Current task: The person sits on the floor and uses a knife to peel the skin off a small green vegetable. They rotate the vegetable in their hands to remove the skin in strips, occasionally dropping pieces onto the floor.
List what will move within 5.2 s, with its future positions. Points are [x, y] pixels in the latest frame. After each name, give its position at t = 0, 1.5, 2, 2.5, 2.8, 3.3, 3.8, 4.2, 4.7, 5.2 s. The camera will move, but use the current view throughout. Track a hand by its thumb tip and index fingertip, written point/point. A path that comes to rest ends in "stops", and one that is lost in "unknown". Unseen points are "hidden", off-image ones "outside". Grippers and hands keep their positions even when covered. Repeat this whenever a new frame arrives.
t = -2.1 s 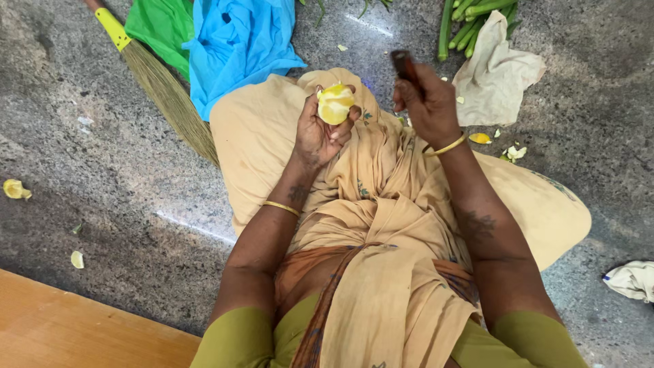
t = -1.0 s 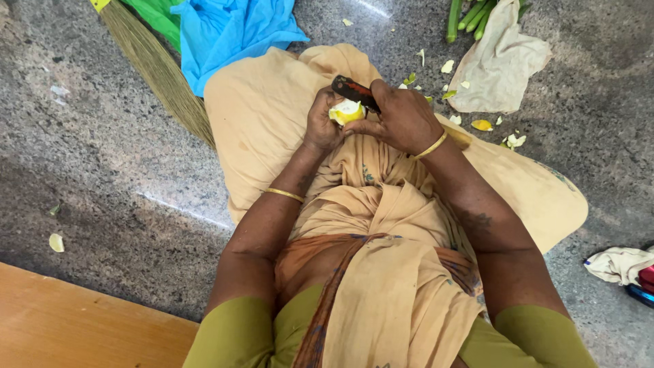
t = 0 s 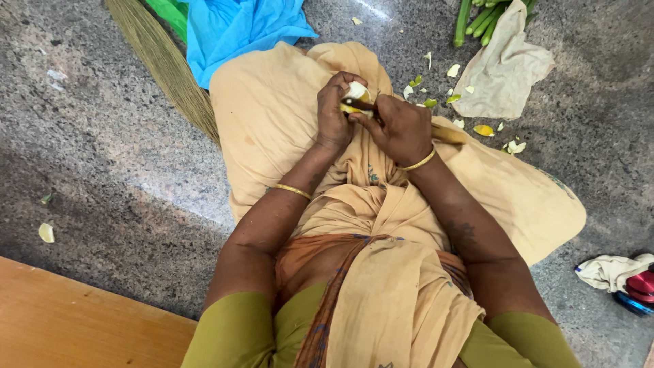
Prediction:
knife with dark blade and wooden handle: [403, 120] [507, 104] [478, 110] [427, 100] [427, 96] [439, 102] [444, 109] [454, 112] [460, 106] [459, 107]
round yellow-white peeled fruit: [355, 98] [332, 79] [350, 80] [376, 90] [385, 89] [387, 92] [391, 94] [395, 102] [401, 109] [402, 116]
left hand: [341, 85]/[361, 86] [316, 68]/[338, 56] [333, 70]/[352, 52] [361, 72]/[384, 64] [390, 102]/[391, 67] [387, 106]/[389, 67] [383, 112]/[387, 70] [388, 119]/[392, 84] [395, 123]/[406, 98] [396, 128]/[408, 101]
right hand: [355, 121]/[380, 116] [441, 110]/[440, 106] [445, 90]/[456, 85] [385, 101]/[388, 64] [403, 95]/[410, 71] [402, 92]/[424, 83] [379, 115]/[423, 85] [384, 118]/[425, 93] [390, 124]/[424, 103] [397, 126]/[424, 110]

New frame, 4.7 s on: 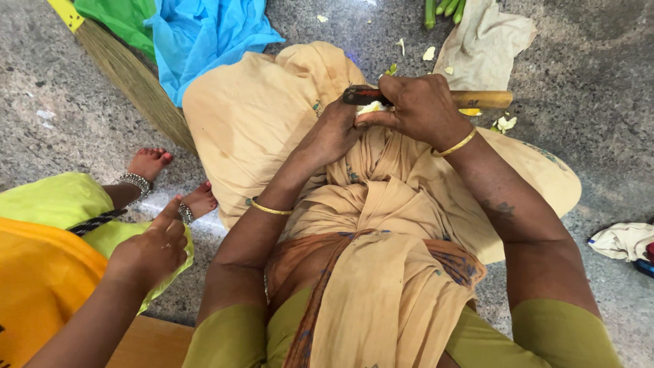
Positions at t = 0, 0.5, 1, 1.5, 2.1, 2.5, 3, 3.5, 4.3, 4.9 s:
knife with dark blade and wooden handle: [426, 97] [426, 99] [445, 86] [425, 93] [416, 111] [414, 111] [419, 104] [419, 103] [398, 99] [406, 106]
round yellow-white peeled fruit: [371, 108] [373, 115] [373, 117] [367, 100] [370, 93] [368, 88] [372, 85] [366, 92] [357, 102] [324, 64]
left hand: [368, 122]/[374, 97] [370, 128]/[376, 99] [365, 131]/[373, 105] [366, 117]/[370, 78] [364, 112]/[368, 77] [365, 103]/[364, 73] [372, 105]/[371, 84] [368, 102]/[368, 93] [347, 79]/[364, 77] [301, 40]/[326, 45]
right hand: [359, 125]/[392, 99] [367, 126]/[393, 106] [367, 123]/[399, 112] [390, 105]/[401, 87] [379, 124]/[388, 97] [380, 119]/[383, 85] [377, 111]/[390, 88] [377, 99]/[388, 83] [362, 98]/[372, 83] [386, 106]/[395, 98]

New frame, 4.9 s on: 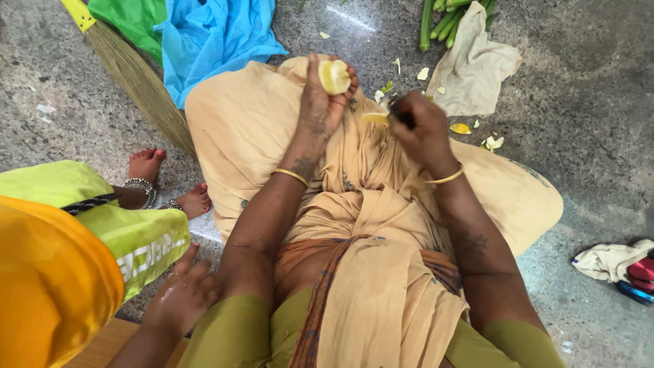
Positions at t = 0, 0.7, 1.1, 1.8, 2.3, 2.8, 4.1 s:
knife with dark blade and wooden handle: [411, 119] [445, 98] [441, 115] [469, 86] [467, 117] [463, 121] [460, 104]
round yellow-white peeled fruit: [334, 77] [394, 121] [377, 125] [382, 138] [356, 157] hidden [275, 84]
pale yellow fruit slice: [375, 119] [401, 92] [387, 94] [400, 114] [393, 155] hidden hidden
left hand: [313, 54]/[337, 59] [414, 100]/[417, 93] [394, 109]/[396, 107] [404, 126]/[412, 116] [371, 164]/[405, 146] outside [231, 59]/[283, 43]
right hand: [391, 118]/[400, 111] [423, 95]/[427, 97] [408, 112]/[425, 96] [452, 76]/[460, 72] [437, 100]/[443, 83] [433, 103]/[442, 85] [430, 90]/[449, 93]

